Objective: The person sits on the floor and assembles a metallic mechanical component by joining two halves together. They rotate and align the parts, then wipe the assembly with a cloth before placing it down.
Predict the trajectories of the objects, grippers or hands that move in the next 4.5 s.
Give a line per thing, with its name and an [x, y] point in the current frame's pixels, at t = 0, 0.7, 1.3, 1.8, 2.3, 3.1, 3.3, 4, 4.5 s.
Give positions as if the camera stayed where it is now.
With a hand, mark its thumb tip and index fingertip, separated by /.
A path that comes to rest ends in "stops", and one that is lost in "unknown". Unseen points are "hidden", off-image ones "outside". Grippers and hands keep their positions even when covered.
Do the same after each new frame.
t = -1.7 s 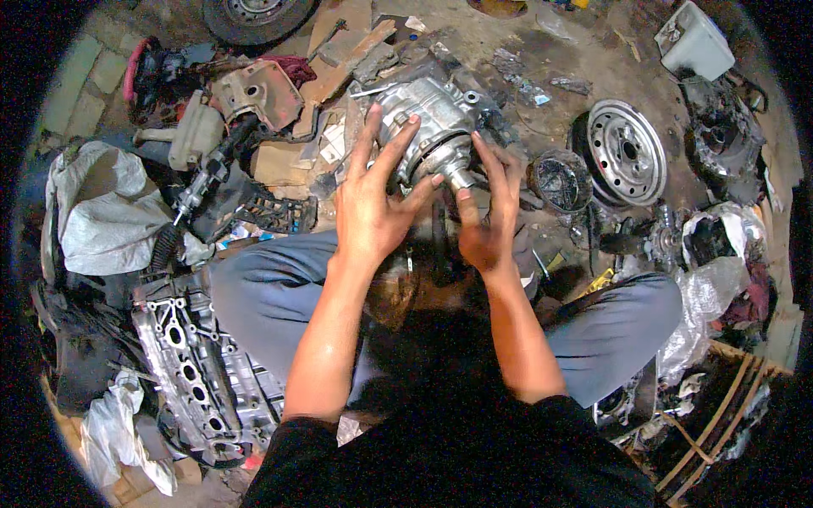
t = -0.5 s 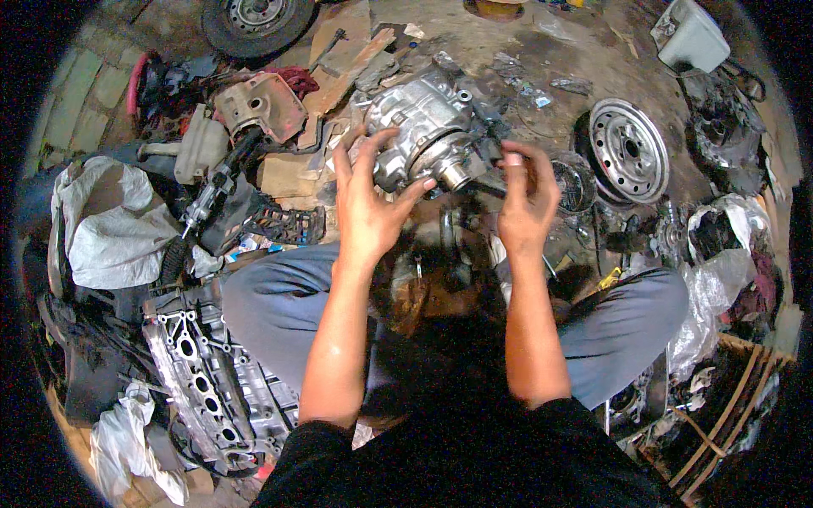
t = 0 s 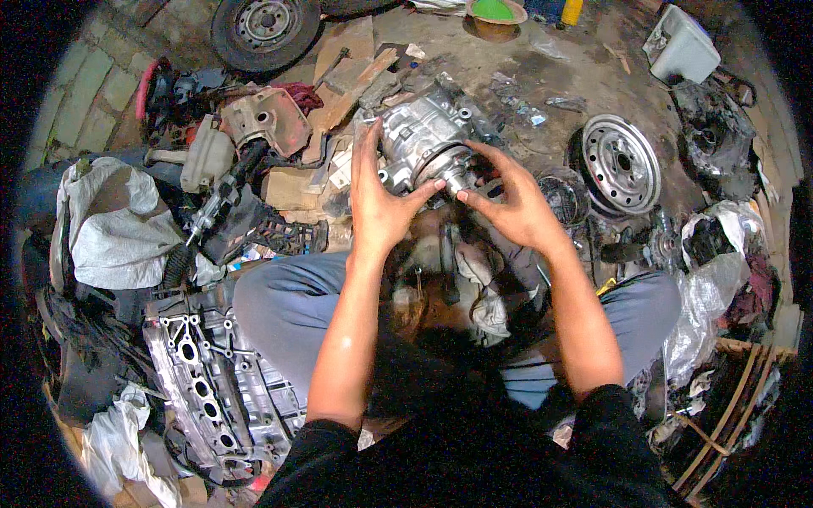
silver compressor end cover with mounting lugs: hidden hidden [620, 357] [620, 357] [609, 349] [640, 346] [515, 272] [311, 143] [320, 155]
left hand: [437, 185]/[377, 124] [439, 176]/[388, 120] [673, 249]/[663, 143] [633, 379]/[649, 352] [605, 367]/[619, 345] [661, 287]/[682, 334] [484, 192]/[577, 248] [256, 131]/[284, 104] [259, 148]/[298, 122]
right hand: [463, 197]/[476, 144] [460, 199]/[478, 149] [719, 355]/[747, 331] [615, 389]/[619, 393] [605, 368]/[602, 379] [693, 307]/[687, 303] [624, 193]/[601, 172] [403, 205]/[422, 114] [448, 184]/[439, 120]

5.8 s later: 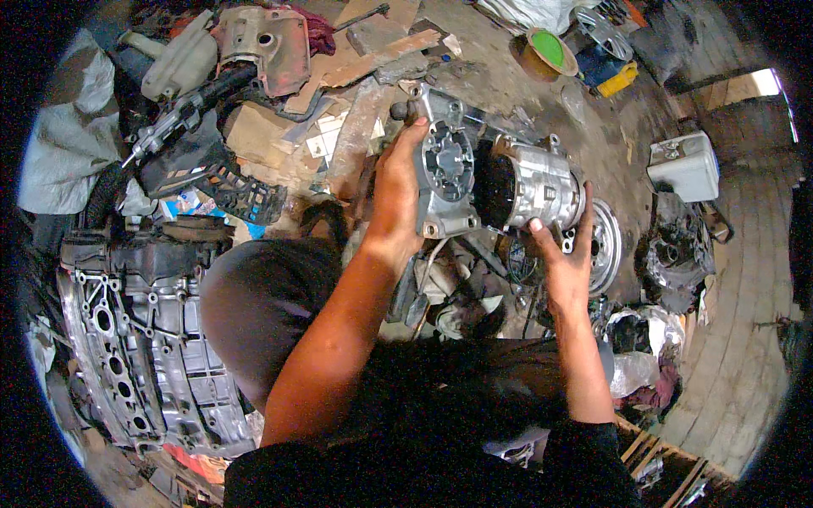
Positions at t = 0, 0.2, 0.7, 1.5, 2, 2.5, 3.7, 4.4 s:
silver cylindrical compressor body: [533, 185] [530, 186] [530, 182] [555, 173] [616, 176] [624, 191] [609, 188] [597, 180]
silver compressor end cover with mounting lugs: [445, 163] [447, 164] [449, 162] [444, 156] [506, 184] [531, 206] [554, 202] [554, 199]
left hand: [422, 126]/[447, 130] [420, 127]/[453, 134] [419, 126]/[455, 132] [409, 123]/[443, 125] [475, 138]/[512, 148] [506, 161]/[538, 170] [575, 170]/[525, 104] [573, 177]/[519, 107]
right hand: [538, 223]/[586, 190] [539, 218]/[585, 181] [560, 202]/[587, 188] [600, 197]/[613, 173] [654, 213]/[651, 184] [664, 229]/[670, 200] [651, 221]/[661, 195] [639, 213]/[655, 194]

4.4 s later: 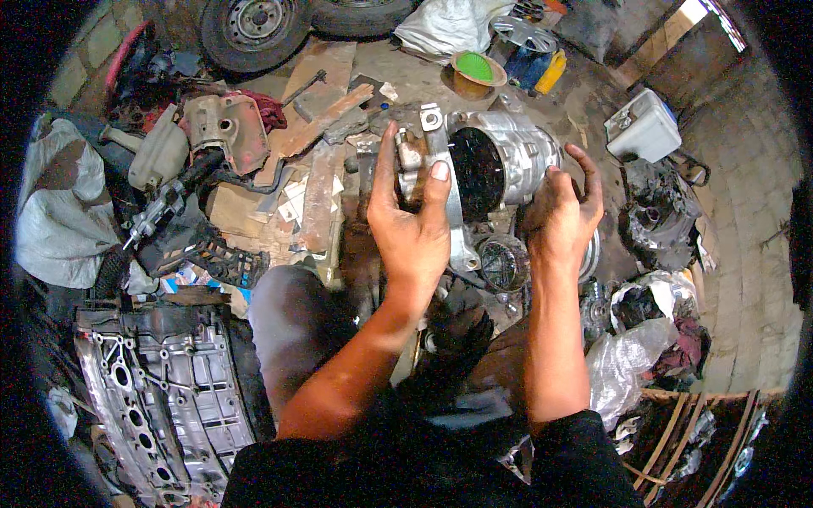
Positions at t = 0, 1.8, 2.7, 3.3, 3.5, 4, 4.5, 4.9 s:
silver cylindrical compressor body: [503, 161] [480, 160] [482, 161] [488, 166] [490, 163] [482, 173] [482, 166] [473, 166]
silver compressor end cover with mounting lugs: [440, 185] [420, 194] [413, 192] [404, 196] [411, 198] [418, 197] [428, 196] [419, 204]
left hand: [442, 161]/[391, 126] [404, 160]/[370, 146] [384, 156]/[389, 155] [373, 168]/[398, 157] [388, 179]/[375, 159] [399, 171]/[362, 156] [415, 168]/[372, 147] [400, 174]/[389, 169]
right hand: [551, 173]/[563, 150] [519, 170]/[535, 142] [517, 174]/[534, 144] [523, 175]/[537, 145] [524, 175]/[539, 145] [534, 173]/[547, 149] [532, 168]/[545, 142] [513, 169]/[529, 136]

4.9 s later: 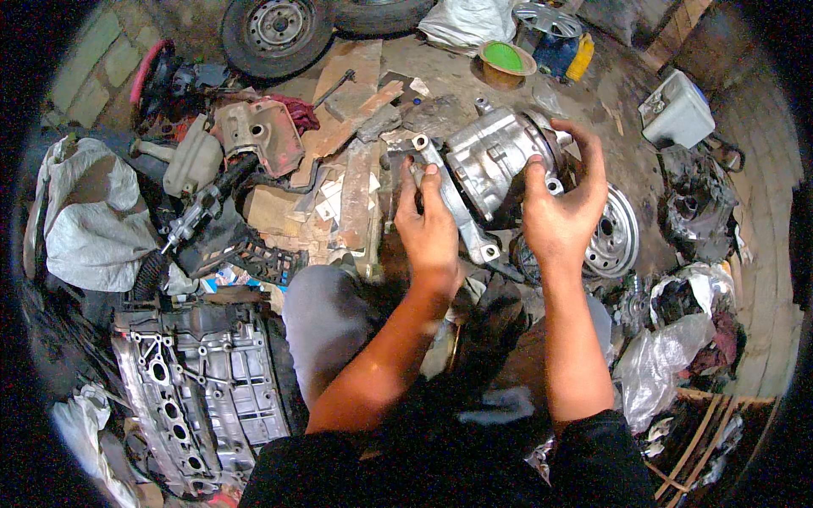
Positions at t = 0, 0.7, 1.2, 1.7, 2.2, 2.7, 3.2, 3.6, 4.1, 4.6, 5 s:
silver cylindrical compressor body: [500, 161] [504, 159] [491, 155] [472, 156] [468, 148] [493, 156] [505, 166] [480, 159] [490, 177] [470, 167] [488, 158]
silver compressor end cover with mounting lugs: [451, 201] [453, 199] [445, 197] [443, 189] [437, 197] [478, 241] [492, 247] [480, 252] [461, 247] [459, 238] [461, 234]
left hand: [429, 172]/[420, 166] [428, 173]/[458, 156] [427, 156]/[482, 137] [418, 152]/[477, 127] [410, 146]/[469, 115] [425, 155]/[475, 139] [432, 159]/[480, 144] [428, 178]/[476, 160] [422, 160]/[490, 148] [405, 159]/[454, 147] [387, 161]/[440, 137]
right hand: [542, 162]/[555, 127] [539, 167]/[551, 128] [523, 181]/[536, 138] [528, 205]/[537, 144] [543, 119]/outside [475, 67]/[460, 59] [488, 70]/[480, 76] [462, 85]/[487, 76] [498, 92]/[487, 80] [469, 74]/[471, 57] [506, 88]/[479, 61]

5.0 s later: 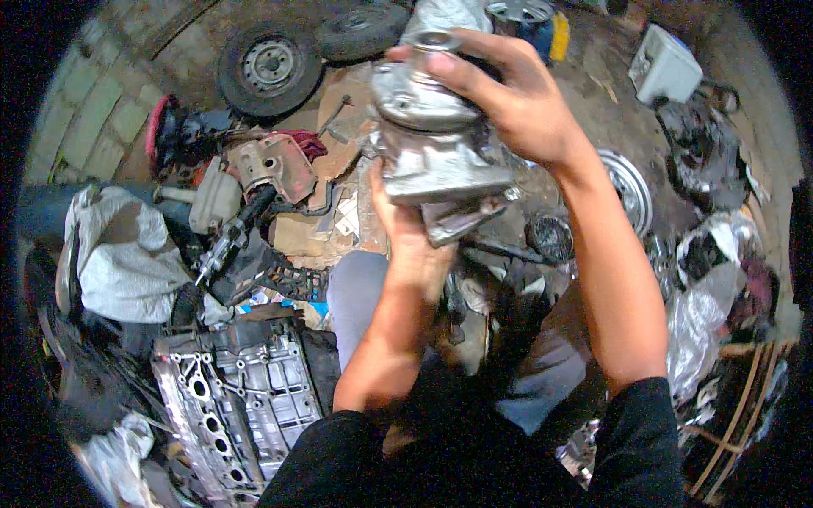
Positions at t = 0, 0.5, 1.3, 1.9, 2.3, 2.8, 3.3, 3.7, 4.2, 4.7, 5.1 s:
silver cylindrical compressor body: [434, 127] [417, 113] [486, 111] [512, 141] [535, 132] [556, 123] [561, 118] [551, 115] [554, 116] [533, 119] [529, 123]
silver compressor end cover with mounting lugs: [451, 210] [403, 174] [374, 167] [436, 184] [445, 170] [438, 147] [419, 138] [395, 154] [425, 142] [444, 141] [433, 144]
left hand: [373, 158]/[416, 130] [357, 173]/[358, 137] [338, 204]/[334, 146] [389, 163]/[408, 151] [401, 149]/[432, 131] [389, 141]/[408, 114] [374, 173]/[395, 111] [346, 141]/[391, 132] [418, 148]/[412, 130] [404, 129]/[423, 130] [390, 121]/[434, 124]
right hand: [422, 68]/[413, 56] [437, 84]/[453, 31] [558, 107]/[514, 74] [567, 126]/[543, 117] [594, 115]/[561, 104] [620, 116]/[576, 97] [624, 112]/[585, 92] [615, 109]/[576, 90] [616, 108]/[574, 88] [597, 104]/[559, 89] [595, 104]/[556, 88]

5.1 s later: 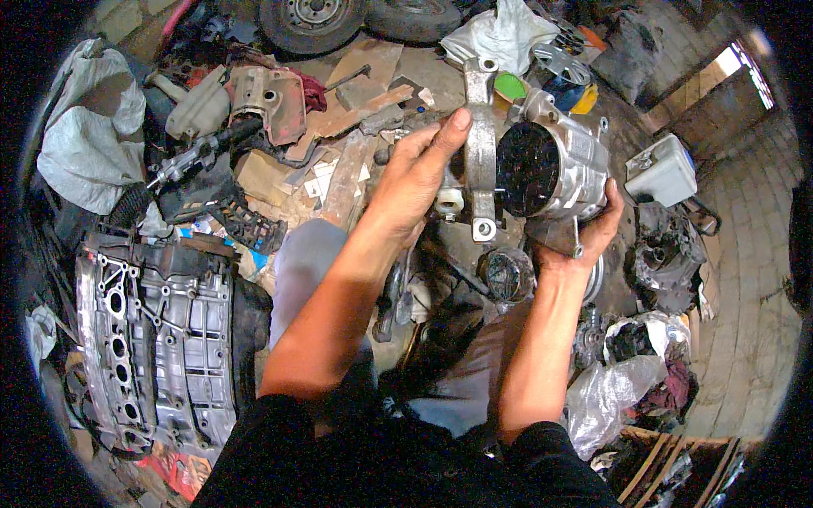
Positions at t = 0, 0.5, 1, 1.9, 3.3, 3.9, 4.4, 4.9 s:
silver cylindrical compressor body: [553, 171] [559, 172] [562, 168] hidden [562, 175] [561, 180] [567, 180] [576, 183]
silver compressor end cover with mounting lugs: [476, 151] [494, 161] [490, 159] [488, 164] [465, 136] [462, 133] [461, 136] [463, 142]
left hand: [457, 112]/[480, 133] [489, 133]/[493, 124] [471, 128]/[489, 118] [475, 134]/[486, 116] [429, 111]/[447, 91] [449, 121]/[436, 90] [407, 109]/[458, 108] [415, 118]/[446, 116]
right hand: [615, 183]/[588, 154] [615, 183]/[583, 150] [614, 185]/[577, 141] unknown

